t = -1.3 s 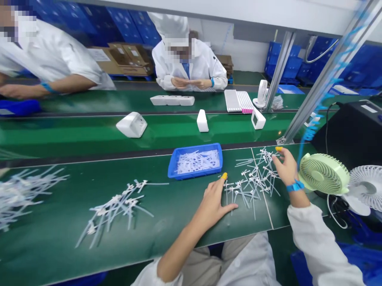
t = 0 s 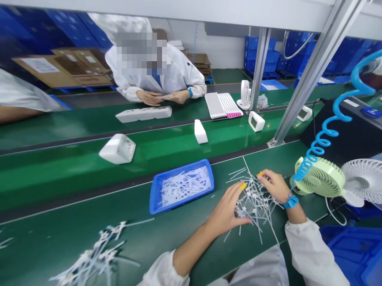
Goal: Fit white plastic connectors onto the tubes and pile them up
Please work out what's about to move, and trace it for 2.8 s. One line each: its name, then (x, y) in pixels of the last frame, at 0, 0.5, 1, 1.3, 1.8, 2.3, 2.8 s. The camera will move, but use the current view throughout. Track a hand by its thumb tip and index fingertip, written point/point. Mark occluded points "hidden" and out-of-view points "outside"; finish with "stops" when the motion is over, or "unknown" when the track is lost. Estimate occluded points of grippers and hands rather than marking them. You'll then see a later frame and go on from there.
bunch of tubes with white connectors: (255, 200) (257, 203) (257, 204) (254, 206) (259, 208) (264, 213) (267, 215)
left hand: (253, 224)/(247, 185) (253, 224)/(250, 187) (243, 236)/(236, 185) (233, 242)/(236, 189) (259, 235)/(263, 187) (262, 229)/(273, 192) (263, 217)/(271, 197)
right hand: (259, 176)/(258, 178) (267, 177)/(261, 180) (276, 185)/(272, 176) (270, 189)/(266, 178) (266, 193)/(258, 188) (273, 192)/(271, 177) (287, 192)/(278, 179)

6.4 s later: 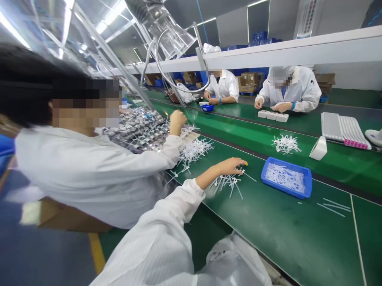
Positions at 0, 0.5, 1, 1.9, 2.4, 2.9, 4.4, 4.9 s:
tube with white connector: hidden (238, 162) (277, 220) (302, 231) (298, 229) (298, 230) (289, 244) (293, 235)
tube with white connector: (246, 174) (244, 163) (293, 225) (312, 231) (320, 233) (319, 236) hidden hidden
left hand: (241, 173)/(246, 166) (242, 163)/(242, 160) (288, 222)/(288, 216) (301, 230)/(306, 226) (296, 227)/(297, 223) (296, 228)/(297, 227) (290, 224)/(298, 228) (293, 228)/(296, 230)

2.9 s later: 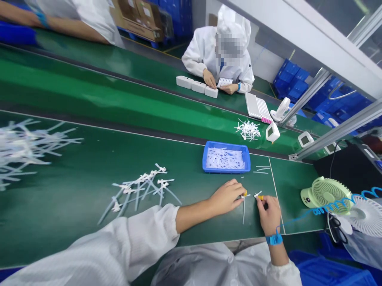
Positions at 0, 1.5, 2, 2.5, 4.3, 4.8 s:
tube with white connector: (244, 200) (239, 215) (241, 206) (243, 204) hidden hidden
short translucent tube: hidden hidden (235, 147) (271, 162) hidden hidden

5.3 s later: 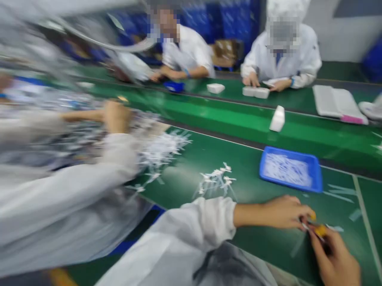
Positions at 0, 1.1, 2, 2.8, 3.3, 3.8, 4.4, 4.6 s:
tube with white connector: (304, 230) (303, 228) (302, 229) (312, 224) (315, 234) (314, 232) stops
left hand: (306, 233)/(313, 224) (306, 231)/(304, 224) (304, 228)/(308, 221) (306, 220)/(309, 219) (313, 229)/(313, 230) (313, 229)/(310, 231) (311, 233)/(305, 235) (311, 231)/(307, 231)
right hand: (311, 231)/(312, 228) (310, 229)/(317, 228) (311, 231)/(312, 220) (335, 236)/(336, 233) (316, 232)/(313, 230) (314, 233)/(310, 235) (309, 235)/(308, 242) (312, 236)/(311, 235)

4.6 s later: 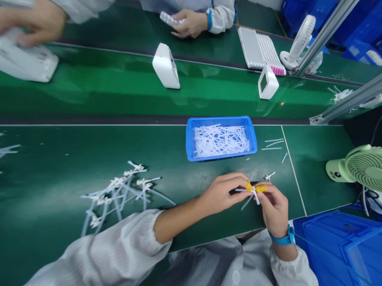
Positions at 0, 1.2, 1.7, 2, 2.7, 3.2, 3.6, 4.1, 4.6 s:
tube with white connector: (254, 194) (256, 192) (303, 172) (302, 168) stops
tube with white connector: (269, 178) (269, 178) (269, 178) (269, 178) (265, 186) (252, 192) (252, 196) stops
short translucent tube: hidden hidden hidden hidden hidden hidden (228, 132) (257, 157) (254, 188)
left hand: (253, 193)/(250, 194) (250, 191)/(251, 191) (251, 194)/(256, 189) (250, 192)/(258, 190) (251, 191)/(256, 190) (250, 189)/(250, 184) stops
right hand: (256, 194)/(255, 193) (254, 190)/(252, 187) (307, 168)/(306, 164) (311, 167)/(312, 161) (266, 180)/(261, 181) (244, 154)/(238, 156) (232, 138)/(226, 130) (260, 161)/(260, 156) (255, 189)/(254, 189)

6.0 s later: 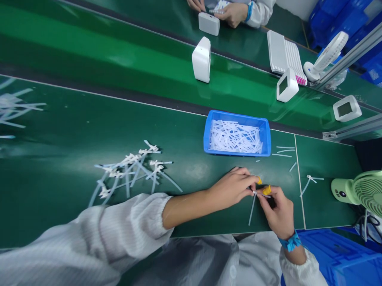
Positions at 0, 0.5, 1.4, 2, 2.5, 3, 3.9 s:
tube with white connector: (254, 198) (254, 199) (254, 200) (256, 194) (262, 198) stops
left hand: (253, 192)/(257, 187) (253, 192)/(258, 188) (254, 194)/(253, 188) (252, 187)/(255, 188) (257, 191)/(257, 192) (262, 192)/(258, 197) (262, 195)/(253, 196)
right hand: (260, 195)/(261, 194) (259, 194)/(258, 195) (257, 192)/(254, 198) (271, 194)/(270, 186) (261, 193)/(260, 190) (260, 193)/(257, 196) (262, 198)/(258, 192)

